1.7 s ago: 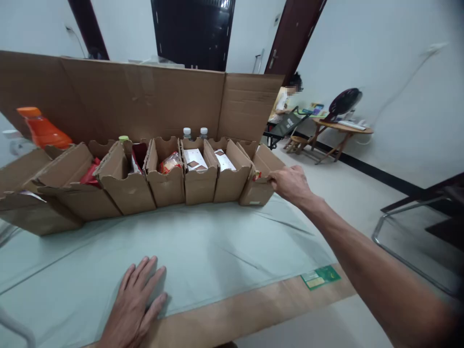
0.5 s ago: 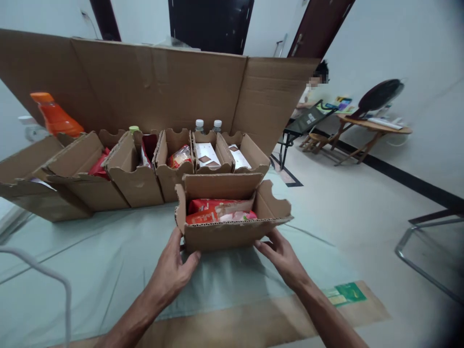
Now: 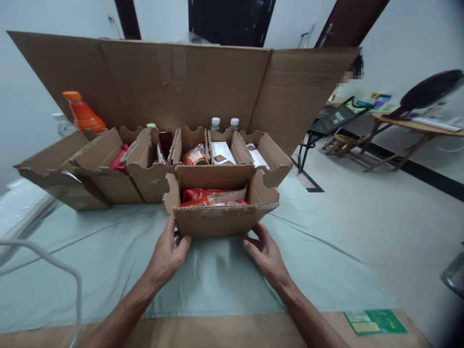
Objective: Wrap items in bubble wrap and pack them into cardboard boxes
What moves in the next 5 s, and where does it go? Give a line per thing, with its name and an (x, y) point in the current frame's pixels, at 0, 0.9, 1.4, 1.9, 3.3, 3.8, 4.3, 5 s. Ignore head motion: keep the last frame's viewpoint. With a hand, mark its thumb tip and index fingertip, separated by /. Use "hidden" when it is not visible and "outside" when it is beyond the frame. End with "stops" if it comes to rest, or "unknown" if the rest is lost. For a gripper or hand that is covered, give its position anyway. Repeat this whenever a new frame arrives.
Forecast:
cardboard box with snack packets: (219, 205) (220, 196) stops
bubble wrap strip: hidden hidden outside outside (107, 270) (138, 269) (171, 268) (194, 279)
bubble wrap strip: hidden hidden hidden hidden hidden (111, 244) (60, 229) (60, 229)
left hand: (189, 233)/(187, 216) (21, 254)/(23, 236) outside outside/(11, 218) (67, 261)/(59, 268) (9, 245)/(18, 240) outside (169, 239)/(168, 216)

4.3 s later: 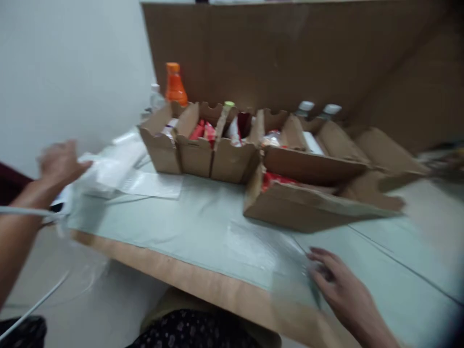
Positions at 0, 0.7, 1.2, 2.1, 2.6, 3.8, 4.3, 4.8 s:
cardboard box with snack packets: (312, 191) (312, 191) (307, 213) (310, 200) (310, 200) (310, 200) (311, 203) (309, 196)
bubble wrap strip: (268, 249) (309, 270) (309, 270) (296, 292) (243, 275) (224, 259) (227, 249) (230, 240)
left hand: (103, 154)/(99, 154) (248, 221)/(243, 200) (254, 233)/(249, 234) (230, 239)/(228, 224) (217, 217)/(227, 200) (200, 299)/(213, 278) unknown
right hand: (313, 270)/(307, 261) (351, 249)/(356, 232) (333, 252)/(330, 252) (318, 301)/(316, 283) (257, 337)/(241, 307) (233, 304)/(225, 303) (344, 233)/(321, 222) (315, 267)/(320, 245)

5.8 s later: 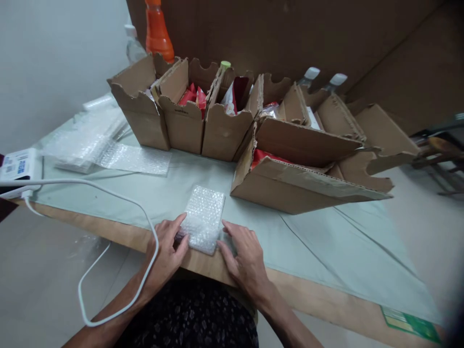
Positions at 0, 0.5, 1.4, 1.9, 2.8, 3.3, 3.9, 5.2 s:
cardboard box with snack packets: (301, 172) (301, 172) (301, 172) (301, 172) (301, 189) (306, 188) (283, 184) (396, 245)
bubble wrap strip: (202, 220) (199, 219) (195, 214) (204, 242) (291, 173) (274, 181) (289, 195) hidden
left hand: (185, 232)/(187, 215) (179, 247)/(193, 227) (177, 227)/(173, 212) (202, 241)/(197, 234) (253, 199)/(265, 196) (257, 196)/(270, 191) (267, 200)/(255, 180) (343, 342)/(367, 281)
right hand: (225, 241)/(221, 225) (213, 246)/(198, 244) (205, 228)/(199, 225) (221, 247)/(220, 228) (323, 168)/(312, 169) (279, 173)/(264, 163) (320, 214)/(317, 210) (462, 271)/(457, 249)

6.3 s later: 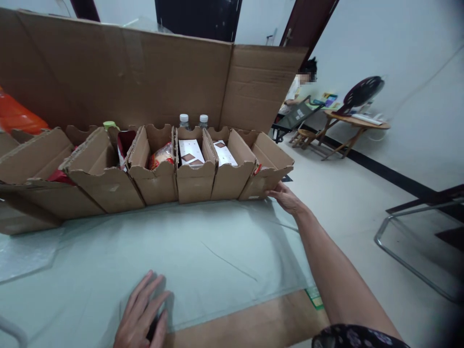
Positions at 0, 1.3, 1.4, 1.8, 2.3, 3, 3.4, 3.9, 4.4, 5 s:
cardboard box with white carton: (231, 166) (302, 310) (294, 290) (174, 211) (167, 202) stops
bubble wrap strip: (28, 253) (28, 253) (28, 253) (28, 253) (28, 253) (28, 253) outside outside (89, 317) (98, 287)
left hand: (160, 311)/(171, 296) (214, 308)/(206, 258) (213, 305)/(211, 264) (133, 248)/(133, 234) (140, 246)/(125, 221) outside/(51, 320) outside (13, 312)/(17, 277) (66, 270)/(62, 238) outside/(42, 307)

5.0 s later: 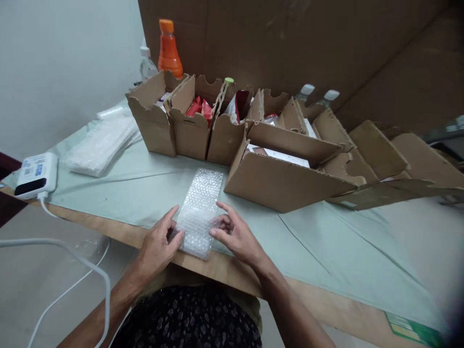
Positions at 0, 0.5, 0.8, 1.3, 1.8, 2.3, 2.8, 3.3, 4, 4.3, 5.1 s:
cardboard box with white carton: (286, 171) (286, 171) (286, 171) (286, 171) (286, 171) (286, 171) (286, 171) (289, 171) (294, 172) (293, 171) (293, 198)
bubble wrap strip: (199, 213) (195, 210) (196, 215) (198, 217) (198, 208) (213, 245) (320, 225) (340, 166) (333, 172) outside outside
left hand: (181, 228)/(178, 207) (177, 237)/(179, 213) (177, 238)/(182, 221) (178, 242)/(187, 228) (178, 219)/(174, 204) (211, 246)/(197, 210) (249, 216)/(250, 176) (257, 179)/(269, 154) (259, 179)/(272, 146) (246, 186)/(227, 151) (230, 228)/(224, 200)
right hand: (210, 226)/(213, 200) (200, 249)/(189, 242) (212, 238)/(206, 226) (206, 239)/(198, 232) (208, 225)/(200, 216) (225, 247)/(228, 213) (339, 230)/(342, 225) (344, 167)/(346, 155) (326, 174)/(326, 184) (384, 192)/(371, 187) (329, 241)/(324, 225)

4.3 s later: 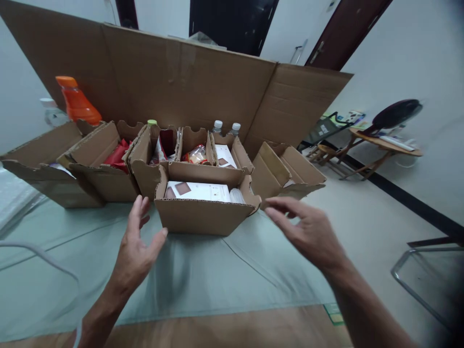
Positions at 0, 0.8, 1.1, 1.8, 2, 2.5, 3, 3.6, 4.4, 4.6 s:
cardboard box with white carton: (205, 200) (199, 233) (182, 259) (260, 242) (267, 235) (282, 225) (293, 213) (270, 182) (272, 188) (272, 188)
cardboard box with white carton: (229, 155) (229, 155) (229, 155) (229, 155) (229, 155) (229, 155) (229, 155) (229, 155) (270, 280) (271, 292)
left hand: (165, 226)/(139, 194) (141, 291)/(134, 256) (135, 319)/(126, 279) (238, 334)/(225, 279) outside/(255, 283) (292, 344)/(286, 273) (303, 296)/(293, 245) (258, 280)/(263, 253) (175, 291)/(178, 261) (191, 301)/(182, 256)
right hand: (262, 207)/(259, 202) (235, 268)/(233, 248) (232, 291)/(227, 273) (294, 242)/(286, 223) (292, 217)/(283, 200) unknown

